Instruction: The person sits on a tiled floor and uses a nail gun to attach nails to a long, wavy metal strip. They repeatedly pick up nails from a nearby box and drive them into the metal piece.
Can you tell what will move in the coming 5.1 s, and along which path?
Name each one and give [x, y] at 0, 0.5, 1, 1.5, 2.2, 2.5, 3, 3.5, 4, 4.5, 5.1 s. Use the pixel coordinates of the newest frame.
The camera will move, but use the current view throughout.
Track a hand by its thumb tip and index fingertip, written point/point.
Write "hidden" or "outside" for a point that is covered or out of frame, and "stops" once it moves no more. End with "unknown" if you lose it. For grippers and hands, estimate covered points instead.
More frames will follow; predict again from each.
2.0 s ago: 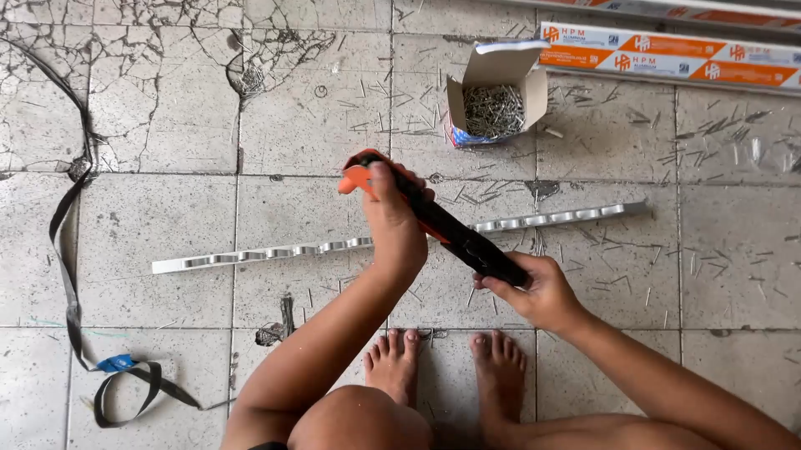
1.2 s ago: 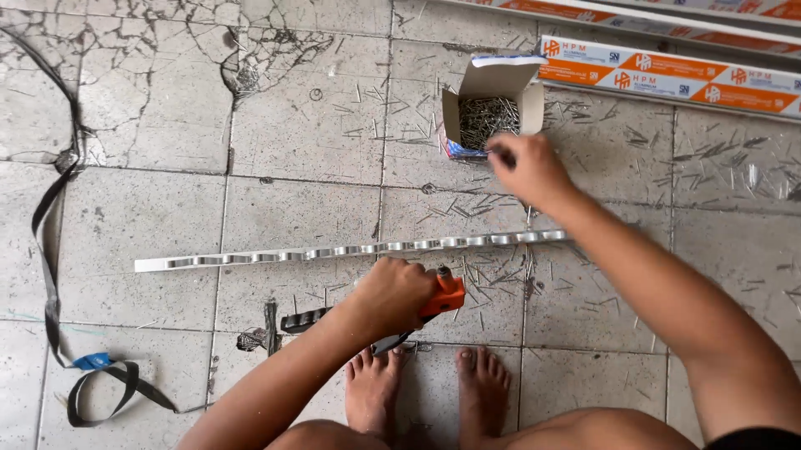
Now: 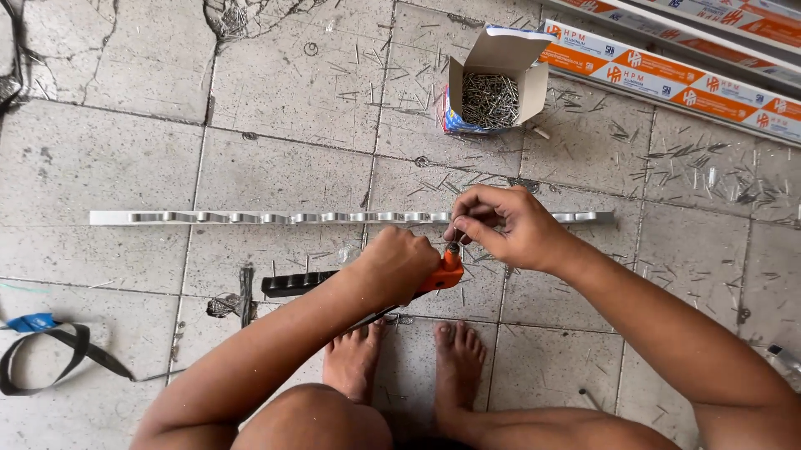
orange and black rivet gun: [394, 279] [491, 201] [435, 257] [430, 257] [464, 250] [472, 246] [464, 248] [473, 251] [478, 251] [472, 241] [491, 239]
long wavy metal strip: [363, 217] [363, 217] [363, 217] [363, 217] [363, 217] [363, 217] [363, 217] [363, 217] [381, 223] stops
small metal rivet: [456, 239] [472, 157] hidden hidden hidden hidden hidden hidden hidden hidden hidden
left hand: [400, 273]/[409, 267] [476, 225]/[457, 197] [440, 249]/[429, 251] [373, 261]/[366, 227] [395, 260]/[403, 225] [395, 262]/[406, 229] [397, 259]/[405, 231] [396, 250]/[404, 226] [387, 237]/[400, 212] [395, 231]/[396, 217] [414, 240]/[409, 215]
right hand: [457, 219]/[450, 219] [445, 263]/[453, 260] [437, 305]/[459, 318] [438, 295]/[457, 307] [469, 290]/[494, 305] [473, 287]/[503, 292] [483, 288]/[506, 291] [495, 257]/[477, 285] [497, 257]/[494, 290] [500, 256]/[517, 280] [511, 236]/[505, 268]

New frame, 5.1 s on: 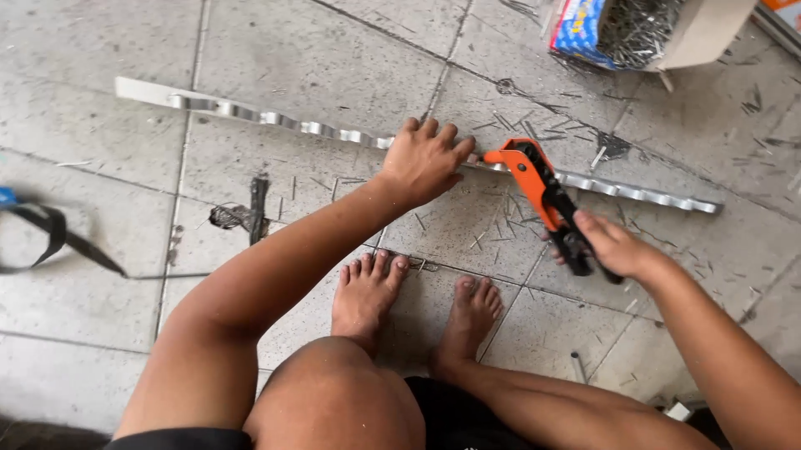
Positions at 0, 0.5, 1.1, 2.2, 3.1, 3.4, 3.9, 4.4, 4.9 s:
orange and black rivet gun: [548, 200] [534, 201] [532, 195] [509, 193] [508, 188] [504, 193] [500, 188] [502, 187] [512, 191]
long wavy metal strip: [425, 150] [418, 145] [418, 145] [428, 125] [443, 121] [435, 121] [427, 115] stops
left hand: [456, 178]/[459, 147] [462, 162]/[461, 152] [455, 165]/[457, 151] [515, 139]/[532, 171] [484, 135]/[516, 168] [494, 138]/[517, 172] [481, 134]/[513, 171] [477, 128]/[511, 166] [473, 123]/[513, 169]
right hand: [578, 206]/[551, 235] [565, 225]/[567, 249] [526, 209]/[537, 183] [500, 244]/[522, 197] [516, 255]/[529, 243] [529, 265]/[531, 248] [506, 247]/[513, 234] [508, 243]/[520, 245] [522, 265]/[536, 259]

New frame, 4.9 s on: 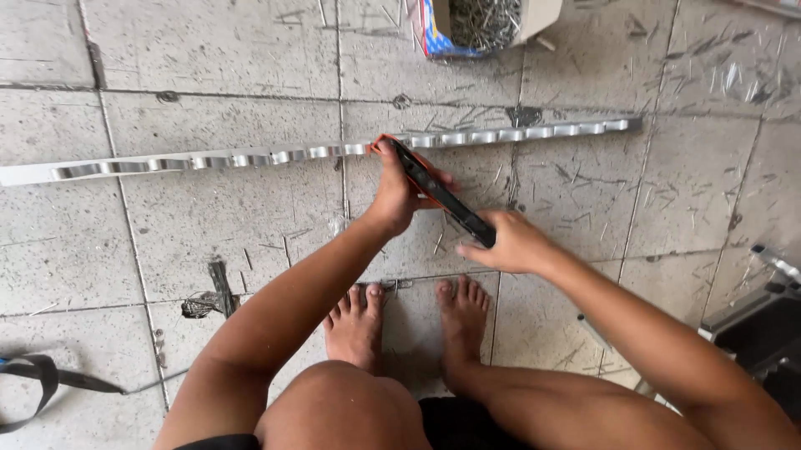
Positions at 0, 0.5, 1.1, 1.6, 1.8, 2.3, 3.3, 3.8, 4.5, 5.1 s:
orange and black rivet gun: [436, 189] [441, 196] [435, 193] [436, 182] [441, 184] [441, 183] [354, 288] [369, 287] [389, 254] [386, 271]
long wavy metal strip: [328, 150] [333, 147] [326, 148] [325, 150] [341, 168] stops
small metal rivet: hidden hidden hidden hidden hidden hidden hidden hidden [449, 251] [453, 233]
left hand: [376, 140]/[431, 169] [387, 148]/[430, 175] [388, 140]/[426, 165] [398, 135]/[437, 166] [415, 139]/[439, 169] [447, 138]/[466, 174] [355, 288]/[370, 264] [393, 284]/[395, 271] [391, 264]/[399, 247] [448, 275]/[432, 255]
right hand: [469, 254]/[484, 245] [495, 267]/[493, 252] [481, 252]/[492, 253] [454, 224]/[471, 234] [465, 232]/[479, 236] [442, 256]/[468, 263] [484, 30]/[478, 2] [472, 25]/outside [456, 232]/[439, 227] [450, 275]/[443, 232]

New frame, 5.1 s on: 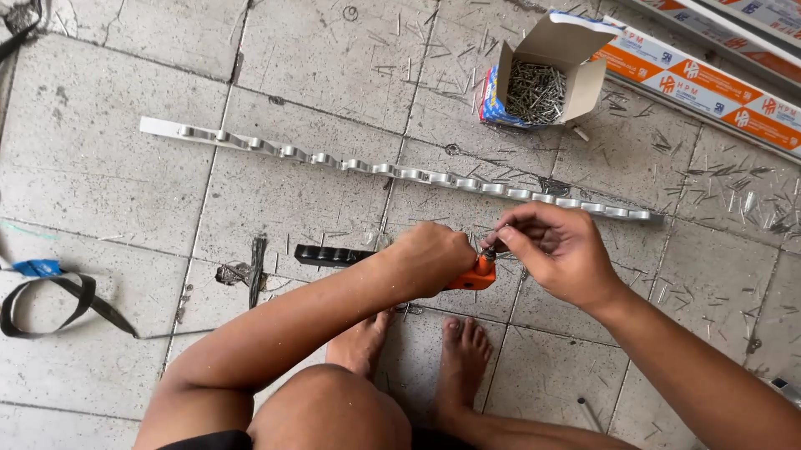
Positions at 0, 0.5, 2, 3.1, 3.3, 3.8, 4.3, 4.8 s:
orange and black rivet gun: [432, 266] [476, 222] [492, 232] [502, 233] [500, 232] [499, 259] [498, 257] [491, 254]
long wavy metal strip: [403, 172] [403, 172] [403, 172] [403, 172] [403, 172] [453, 176] [459, 174] [456, 186]
small metal rivet: [494, 243] [442, 168] hidden hidden hidden hidden hidden hidden
left hand: [483, 280]/[473, 260] [510, 245]/[481, 228] [413, 231]/[423, 199] [429, 245]/[436, 210] [445, 265]/[447, 220] [459, 201]/[498, 233] [461, 192]/[496, 231] [469, 197]/[499, 234]
right hand: [487, 274]/[485, 243] [498, 302]/[501, 252] [511, 258]/[509, 280] [530, 260]/[545, 281] [513, 278]/[537, 287] [551, 328]/[543, 284] [542, 322]/[547, 296] [517, 316]/[523, 309]

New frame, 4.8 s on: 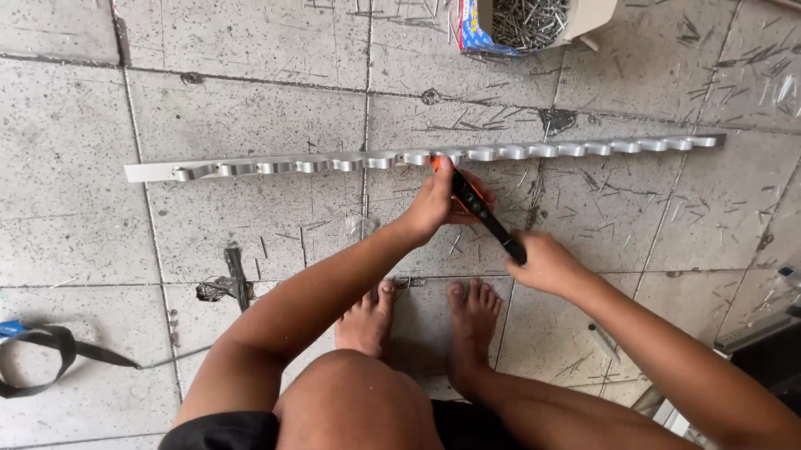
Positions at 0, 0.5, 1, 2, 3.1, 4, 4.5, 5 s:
orange and black rivet gun: [477, 207] [478, 204] [474, 209] [476, 195] [475, 206] [475, 198] [485, 194] [499, 207]
long wavy metal strip: [423, 156] [420, 153] [415, 151] stops
left hand: [443, 152]/[484, 187] [425, 146]/[480, 180] [417, 159]/[475, 178] [417, 156]/[477, 176] [419, 152]/[477, 177] [422, 149]/[476, 175] [460, 133]/[477, 166] [485, 136]/[492, 172]
right hand: [511, 265]/[516, 255] [500, 242]/[513, 248] [502, 257]/[518, 231] [507, 232]/[519, 225] [511, 269]/[519, 222] [508, 247]/[513, 222] [495, 242]/[508, 234] [514, 274]/[529, 270]

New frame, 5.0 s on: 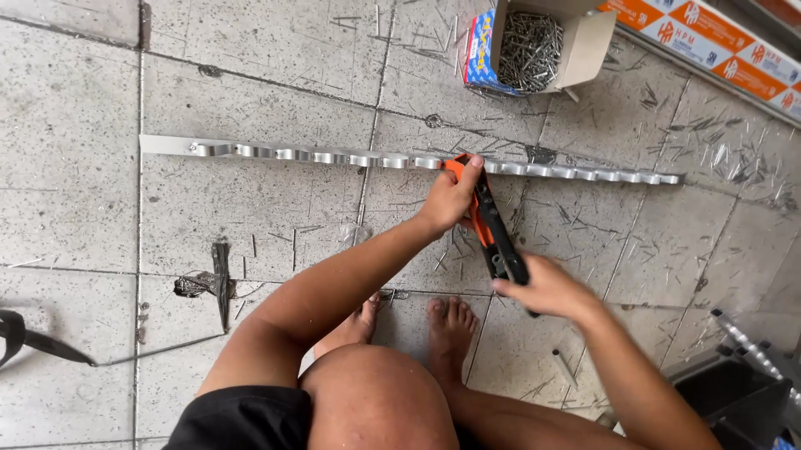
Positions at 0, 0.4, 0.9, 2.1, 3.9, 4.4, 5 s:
orange and black rivet gun: [488, 225] [485, 218] [487, 224] [489, 210] [334, 225] [352, 216] [391, 196]
long wavy metal strip: [413, 161] [410, 159] [419, 166] [428, 167] [630, 194] stops
left hand: [481, 158]/[482, 193] [485, 159]/[484, 193] [488, 174]/[486, 217] [493, 169]/[488, 202] [347, 240]/[343, 209] unknown
right hand: [499, 288]/[511, 286] [489, 275]/[501, 271] [475, 280]/[498, 279] [487, 250]/[503, 263] [518, 53]/[506, 26] [445, 243]/[439, 235] [497, 295]/[456, 169]

